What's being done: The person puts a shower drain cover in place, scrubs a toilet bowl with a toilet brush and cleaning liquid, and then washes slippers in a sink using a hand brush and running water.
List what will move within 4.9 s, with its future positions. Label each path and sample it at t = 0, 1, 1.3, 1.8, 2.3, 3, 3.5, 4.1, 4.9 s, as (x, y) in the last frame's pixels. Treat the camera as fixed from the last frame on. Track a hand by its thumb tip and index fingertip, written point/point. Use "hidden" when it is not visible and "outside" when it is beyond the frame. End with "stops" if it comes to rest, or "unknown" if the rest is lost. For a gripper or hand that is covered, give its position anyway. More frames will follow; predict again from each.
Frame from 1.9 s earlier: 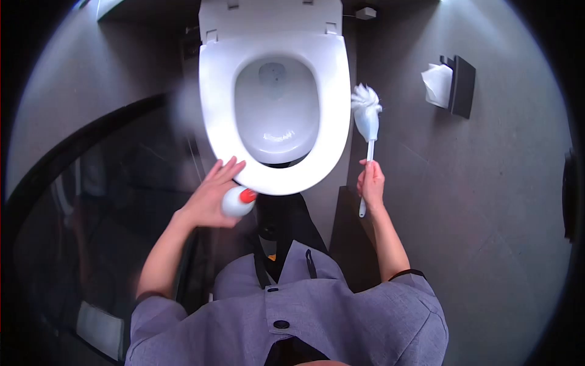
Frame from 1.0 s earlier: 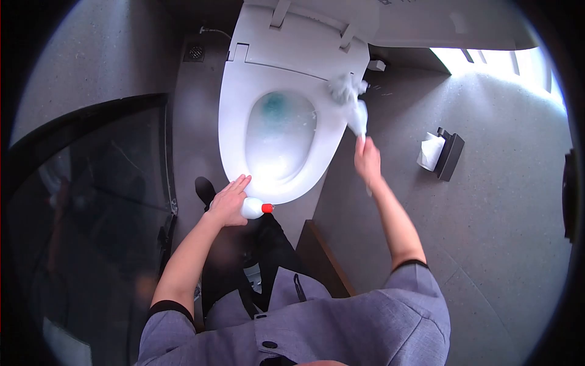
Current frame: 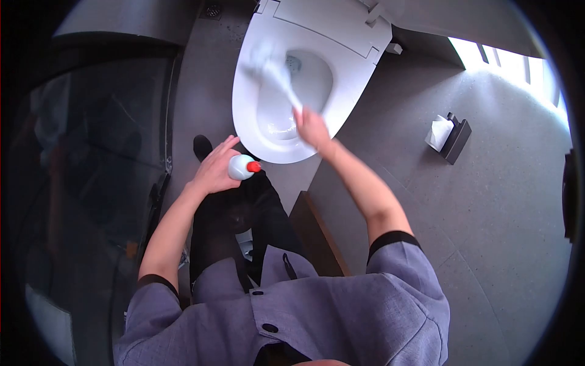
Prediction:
white toilet brush: (282, 82) (273, 157) (350, 106) (379, 54) (327, 55) (355, 156) (290, 90) (240, 123) (262, 144)
white cleaner bottle with red cap: (242, 167) (214, 171) (238, 158) (258, 156) (261, 171) (429, 54) (217, 142) (185, 210) (246, 200)
white toilet seat: (298, 93) (298, 93) (298, 93) (298, 93) (298, 93) (416, 34) (368, 49) stops
left hand: (236, 179)/(239, 157) (219, 184)/(213, 153) (242, 174)/(236, 149) (265, 155)/(259, 146) (268, 170)/(262, 157) (485, 61)/outside (232, 150)/(216, 111) (194, 217)/(185, 194) (250, 206)/(244, 190)
right hand: (294, 111)/(300, 117) (299, 178)/(308, 179) (366, 132)/(375, 135) (397, 79)/(398, 89) (365, 87)/(368, 94) (374, 200)/(374, 188) (300, 119)/(304, 115) (234, 185)/(229, 180) (329, 135)/(332, 139)

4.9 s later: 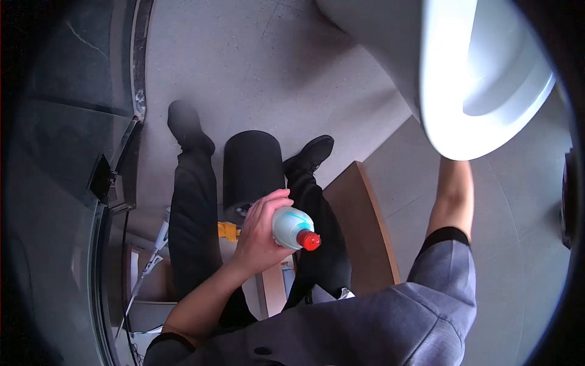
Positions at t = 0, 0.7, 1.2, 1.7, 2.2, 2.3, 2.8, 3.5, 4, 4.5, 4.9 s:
white toilet brush: (321, 80) (318, 99) (311, 104) (387, 125) (328, 220) (255, 248) (228, 249) (234, 247) stops
white cleaner bottle with red cap: (292, 228) (280, 210) (248, 272) outside (224, 342) (226, 337) (241, 310) (248, 258) (251, 265) (260, 267) (266, 266)
left hand: (299, 239)/(291, 202) (285, 222)/(277, 191) (253, 278)/(247, 260) outside (229, 344)/(218, 341) (229, 339)/(221, 335) (243, 311)/(239, 308) (247, 258)/(249, 258) (252, 266)/(253, 267) (261, 267)/(262, 268) (267, 266)/(267, 267)
right hand: (430, 101)/(427, 107) (351, 133)/(358, 136) (333, 165)/(333, 176) (400, 225)/(399, 229) (320, 314)/(335, 316) (267, 328)/(282, 330) (222, 300)/(222, 294) (240, 279)/(240, 273) (239, 249)/(237, 247) (256, 219)/(255, 215) (256, 221)/(257, 216)

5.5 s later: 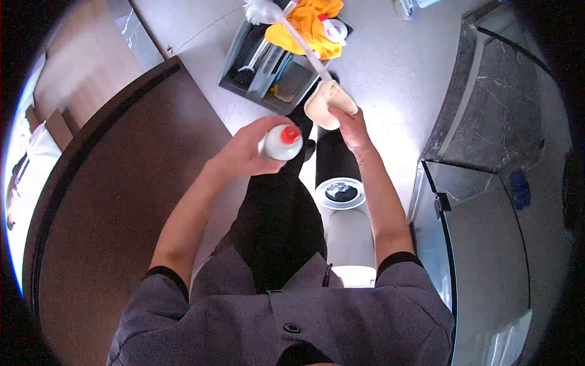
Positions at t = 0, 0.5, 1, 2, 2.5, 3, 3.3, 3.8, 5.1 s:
white cleaner bottle with red cap: (282, 143) (297, 150) (284, 118) hidden hidden hidden hidden (278, 88) (278, 88)
beige sponge: (330, 104) (341, 98) (357, 112) (396, 304) hidden hidden hidden hidden hidden
left hand: (282, 164)/(291, 123) (321, 149)/(316, 123) (282, 127)/(291, 102) outside unknown
right hand: (329, 107)/(328, 98) (360, 97)/(344, 84) (385, 110)/(371, 96) (431, 365)/(426, 348) unknown

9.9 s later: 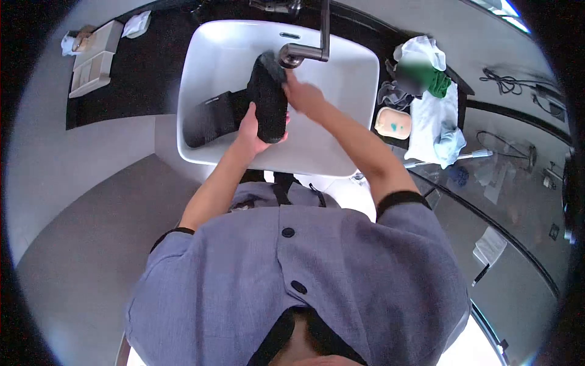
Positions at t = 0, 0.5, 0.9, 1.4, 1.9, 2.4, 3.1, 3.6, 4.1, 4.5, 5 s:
gray hand brush: (278, 73) (284, 105) (279, 86) (277, 119) (318, 81) (334, 105) (306, 112) (272, 116) (274, 78) (275, 79) (281, 66)
black slipper: (219, 116) (219, 116) (219, 116) (219, 116) (219, 116) (232, 106) (261, 108) (266, 97) (258, 104) (252, 105) (247, 99)
black slipper: (269, 98) (267, 98) (266, 100) (264, 93) (307, 94) (311, 88) (315, 99) stops
left hand: (253, 106)/(280, 108) (249, 102)/(276, 105) (247, 103)/(274, 107) (247, 104)/(272, 104) (298, 130)/(296, 111) (245, 112)/(252, 99) (263, 97)/(285, 105) (248, 104)/(274, 102) (251, 104)/(272, 103) (243, 106)/(266, 107) (238, 99)/(258, 101)
right hand: (283, 90)/(287, 70) (308, 124)/(296, 98) (299, 111)/(292, 96) (305, 143)/(291, 111) (326, 92)/(329, 74) (325, 117)/(325, 119) (281, 138)/(293, 128) (290, 127)/(283, 109) (282, 88)/(279, 75) (288, 94)/(286, 81) (286, 75)/(292, 61)

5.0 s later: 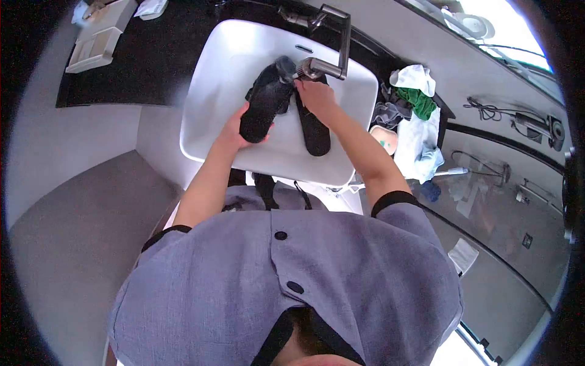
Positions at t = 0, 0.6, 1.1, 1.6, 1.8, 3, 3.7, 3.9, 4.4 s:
gray hand brush: (292, 76) (282, 132) (347, 110) (343, 108) (348, 111) (336, 121) (314, 95) (289, 72) (268, 103)
black slipper: (265, 102) (269, 101) (295, 95) (296, 99) (292, 88) (297, 108) (272, 89) (265, 83) (221, 78)
black slipper: (314, 119) (314, 119) (314, 119) (314, 119) (314, 119) (314, 119) (251, 131) (242, 141) (220, 145)
left hand: (247, 102)/(265, 106) (246, 101)/(264, 103) (286, 114)/(279, 100) (285, 85)/(283, 89) (264, 90)/(266, 89) (296, 117)/(285, 94) (224, 97)/(224, 94) (206, 98)/(208, 93) (171, 103)/(184, 99)
right hand: (296, 85)/(302, 73) (294, 146)/(289, 126) (339, 119)/(342, 118) (329, 111)/(328, 112) (338, 117)/(338, 120) (329, 132)/(330, 132) (321, 112)/(325, 93) (300, 86)/(297, 70) (281, 114)/(279, 104)

